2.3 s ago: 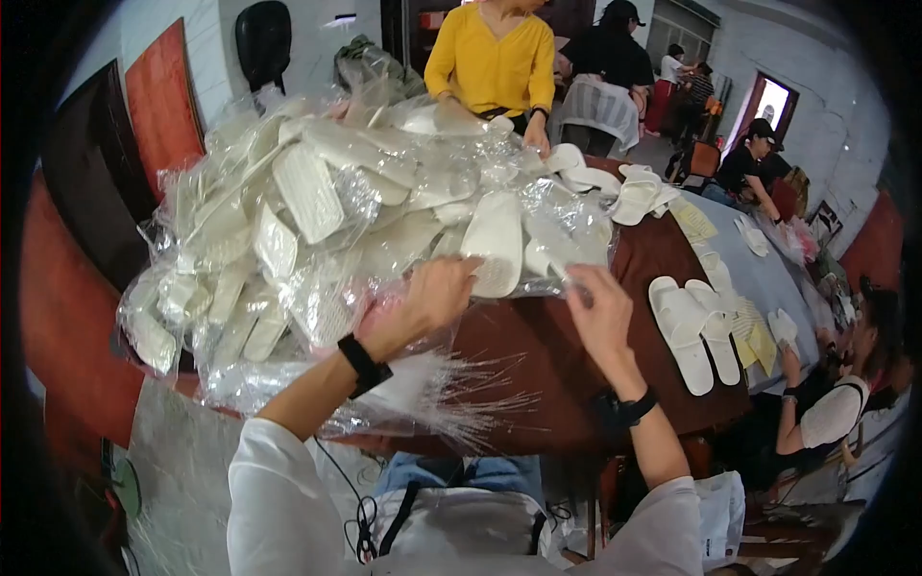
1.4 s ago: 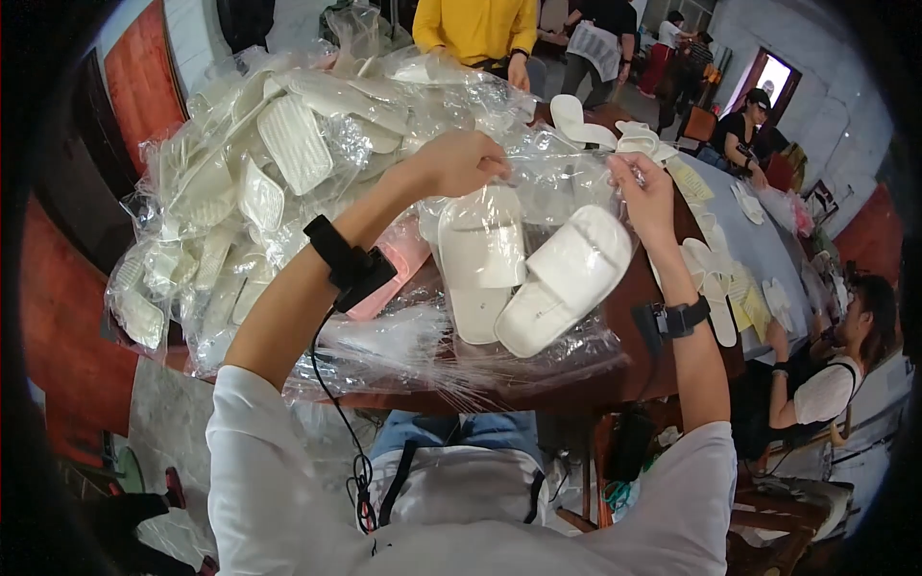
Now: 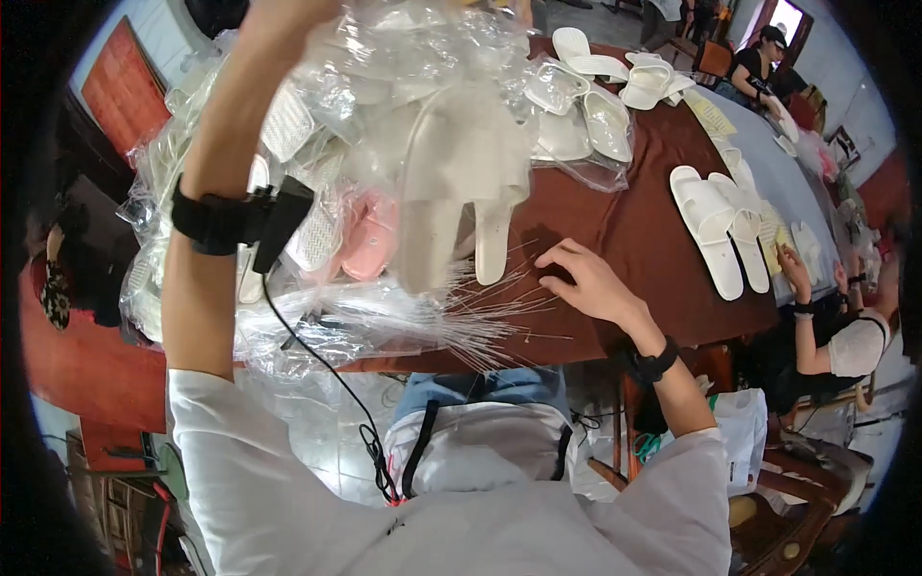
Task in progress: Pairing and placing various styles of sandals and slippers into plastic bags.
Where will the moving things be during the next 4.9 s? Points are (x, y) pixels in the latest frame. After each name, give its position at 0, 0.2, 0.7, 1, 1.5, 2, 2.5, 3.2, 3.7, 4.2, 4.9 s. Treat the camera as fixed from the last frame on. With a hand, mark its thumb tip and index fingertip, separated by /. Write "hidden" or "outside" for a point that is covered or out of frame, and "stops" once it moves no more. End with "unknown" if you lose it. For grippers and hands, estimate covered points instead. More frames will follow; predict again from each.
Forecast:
clear plastic bag: (425, 115) (406, 120) (321, 87) (381, 187) (603, 305) (597, 327) (593, 324) (585, 323) (600, 311) (627, 306) (645, 273)
white quilted slipper, left foot: (436, 194) (415, 185) (417, 196) stops
white quilted slipper, right foot: (497, 187) (484, 193) (511, 207) stops
right hand: (546, 283)/(543, 264) (544, 280)/(543, 263) (533, 264)/(533, 239) (604, 238)/(590, 220) (678, 344)/(667, 347) (680, 282)/(669, 277) (661, 226)/(660, 239) (649, 275)/(645, 277) (676, 264)/(671, 274) (690, 253)/(689, 256) (700, 209)/(707, 212)

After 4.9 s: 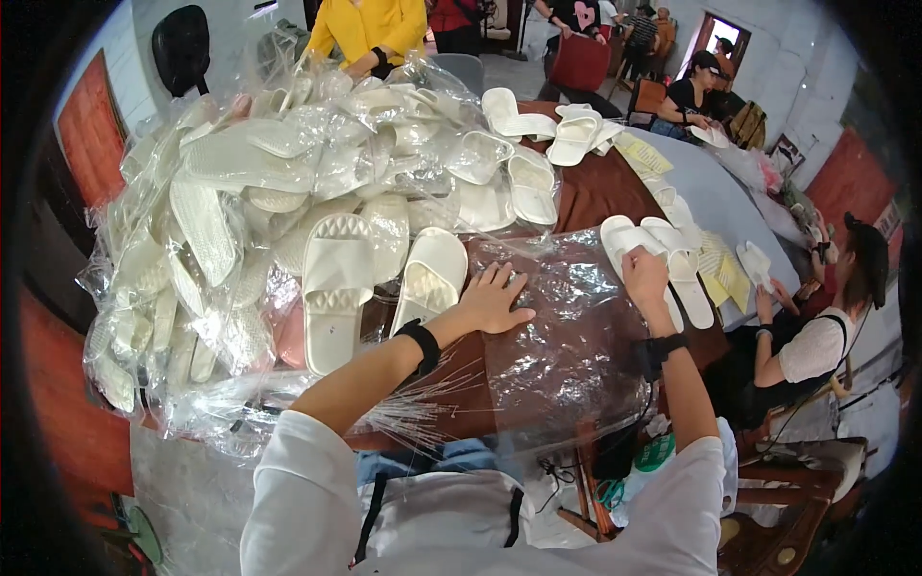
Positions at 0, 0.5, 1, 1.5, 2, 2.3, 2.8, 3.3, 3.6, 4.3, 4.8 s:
clear plastic bag: (565, 338) (555, 324) (569, 327) (551, 325) stops
white quilted slipper, left foot: (336, 291) (336, 291) (336, 291) (337, 304) (374, 373) (393, 411) (391, 408) (391, 408) (391, 408) (394, 402) (434, 423)
white quilted slipper, right foot: (429, 285) (429, 285) (429, 285) (419, 304) (448, 347) (451, 396) (445, 392) (445, 388) (447, 381) (423, 366) (472, 378)
left hand: (533, 315)/(522, 273) (532, 293)/(518, 255) (542, 360)/(538, 320) (345, 295)/(349, 239) (357, 342)/(354, 287) (389, 397)/(384, 343) outside outside (471, 573)/outside outside outside
right hand: (627, 257)/(634, 258) (546, 284)/(560, 252) (567, 279)/(574, 245) (454, 290)/(469, 263) (488, 301)/(484, 277) (492, 366)/(487, 343) (490, 413)/(497, 404) (488, 415)/(499, 408) (489, 411)/(500, 403) (433, 395)/(451, 401) (487, 420)/(507, 418)

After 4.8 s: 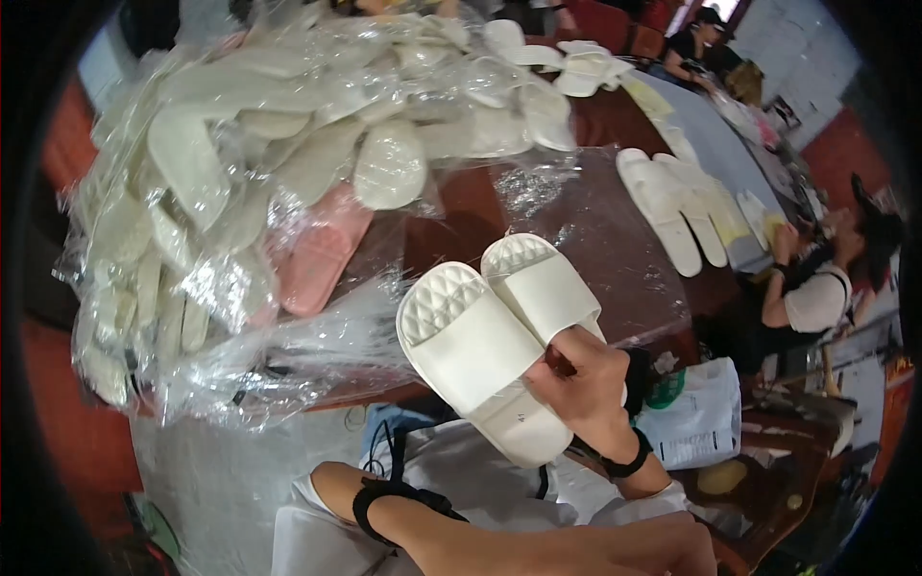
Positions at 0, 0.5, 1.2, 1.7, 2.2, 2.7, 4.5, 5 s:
white quilted slipper, left foot: (483, 363) (678, 249) (691, 229) stops
white quilted slipper, right foot: (547, 302) (707, 223) (713, 215) (714, 231) stops
clear plastic bag with label: hidden hidden (104, 213) (104, 213) (120, 185) (75, 188) (335, 292) (322, 286)
white quilted slipper, left foot: hidden hidden hidden hidden (125, 213) (67, 232) (338, 338) (320, 327)
white quilted slipper, right foot: hidden hidden hidden hidden (136, 148) (87, 150) (357, 242) (356, 233)
left hand: outside outside (475, 551)/(532, 539) (145, 272)/(119, 240) (103, 243)/(100, 232) unknown
right hand: (530, 356)/(551, 352) (707, 237)/(712, 245) (690, 252)/(698, 236) (405, 353)/(396, 336) (429, 341)/(424, 326) (434, 342)/(427, 327) (470, 332)/(471, 298) (427, 321)/(414, 291)

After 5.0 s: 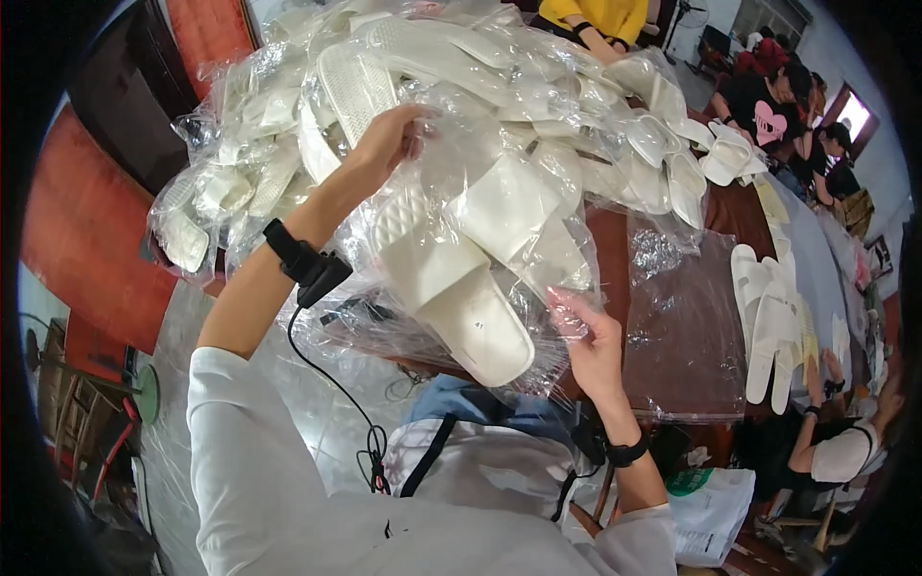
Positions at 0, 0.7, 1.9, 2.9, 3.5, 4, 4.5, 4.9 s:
clear plastic bag with label: (483, 252) (491, 254) (409, 286) (576, 365) (575, 353) (581, 332) (613, 336) (660, 335)
white quilted slipper, left foot: (449, 288) (461, 302) (530, 323) stops
white quilted slipper, right foot: (519, 223) (532, 231) (598, 318) stops
left hand: (420, 110)/(436, 113) (451, 120)/(459, 119) (330, 152)/(345, 138) (562, 240)/(540, 240) (517, 212)/(505, 225) (518, 191)/(512, 195) (544, 201)/(527, 208) (605, 226)/(613, 191)
right hand: (548, 323)/(548, 293) (506, 281)/(519, 256) (611, 331)/(621, 313) (702, 300)/(694, 315) (683, 346)/(671, 355) (668, 423)/(666, 417) (705, 395)/(706, 402) (733, 370)/(733, 370)

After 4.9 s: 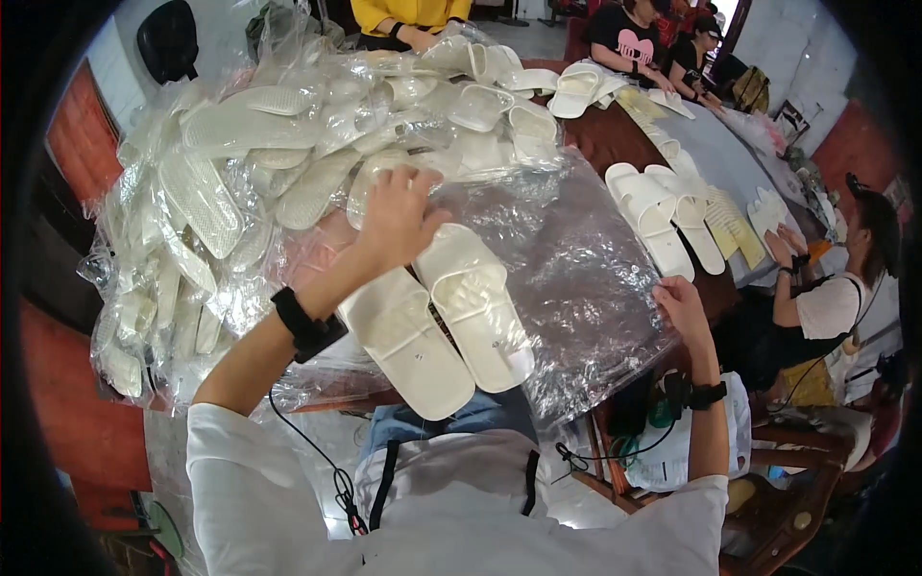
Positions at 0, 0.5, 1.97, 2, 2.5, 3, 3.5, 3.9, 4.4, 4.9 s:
clear plastic bag with label: (562, 288) (590, 296) (575, 284) (575, 284) (568, 279) (580, 264) stops
white quilted slipper, left foot: (405, 338) (405, 338) (405, 338) (405, 338) (405, 338) (405, 338) (384, 332) (380, 329) (394, 341) (394, 362)
white quilted slipper, right foot: (475, 305) (477, 304) (482, 305) (481, 306) (471, 319) (442, 311) (444, 297) (430, 289) (443, 304) (442, 318)
left hand: (439, 212)/(433, 176) (466, 252)/(461, 217) (460, 295)/(463, 226) (459, 294)/(462, 226) (440, 303)/(437, 261) (381, 333)/(389, 275) (358, 372)/(361, 323) (357, 353)/(353, 299) (386, 348)/(367, 280) (384, 296)/(374, 283)
right hand: (655, 290)/(658, 289) (689, 305)/(692, 303) (657, 279)/(676, 251) (644, 282)/(662, 251) (579, 292)/(588, 252) (537, 338)/(536, 324) (446, 362)/(453, 355) (442, 355)/(445, 339) (434, 326)/(433, 261) (433, 354)/(432, 287)

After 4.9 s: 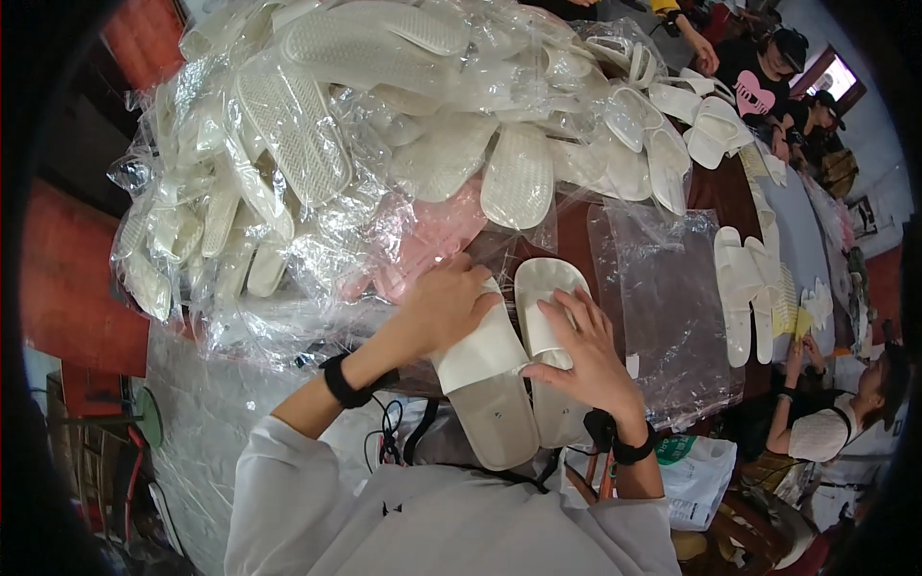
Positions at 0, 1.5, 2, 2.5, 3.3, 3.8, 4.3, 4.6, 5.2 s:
white quilted slipper, left foot: (484, 367) (483, 370) (483, 370) (483, 370) (483, 370) (483, 370) (483, 370) (493, 375) (635, 426)
white quilted slipper, right foot: (558, 353) (556, 352) (556, 352) (556, 352) (556, 352) (556, 352) (556, 352) (562, 337) (688, 338)
thin plastic tag fastener: hidden (529, 297) (527, 298) (527, 279) (528, 249) (537, 257) (519, 251) hidden hidden
left hand: (494, 299)/(483, 279) (512, 302)/(517, 293) (514, 301)/(518, 291) (493, 294)/(481, 280) (504, 257)/(507, 262) (505, 260)/(506, 263) (495, 251)/(498, 251) (503, 265)/(508, 261) (547, 274)/(560, 267)
right hand: (527, 373)/(546, 305) (536, 304)/(542, 298) (535, 304)/(541, 296) (558, 288)/(561, 282) (566, 287)/(568, 281) (575, 275)/(577, 270) (571, 339)/(577, 325) (522, 364)/(536, 346) (651, 405)/(664, 383)

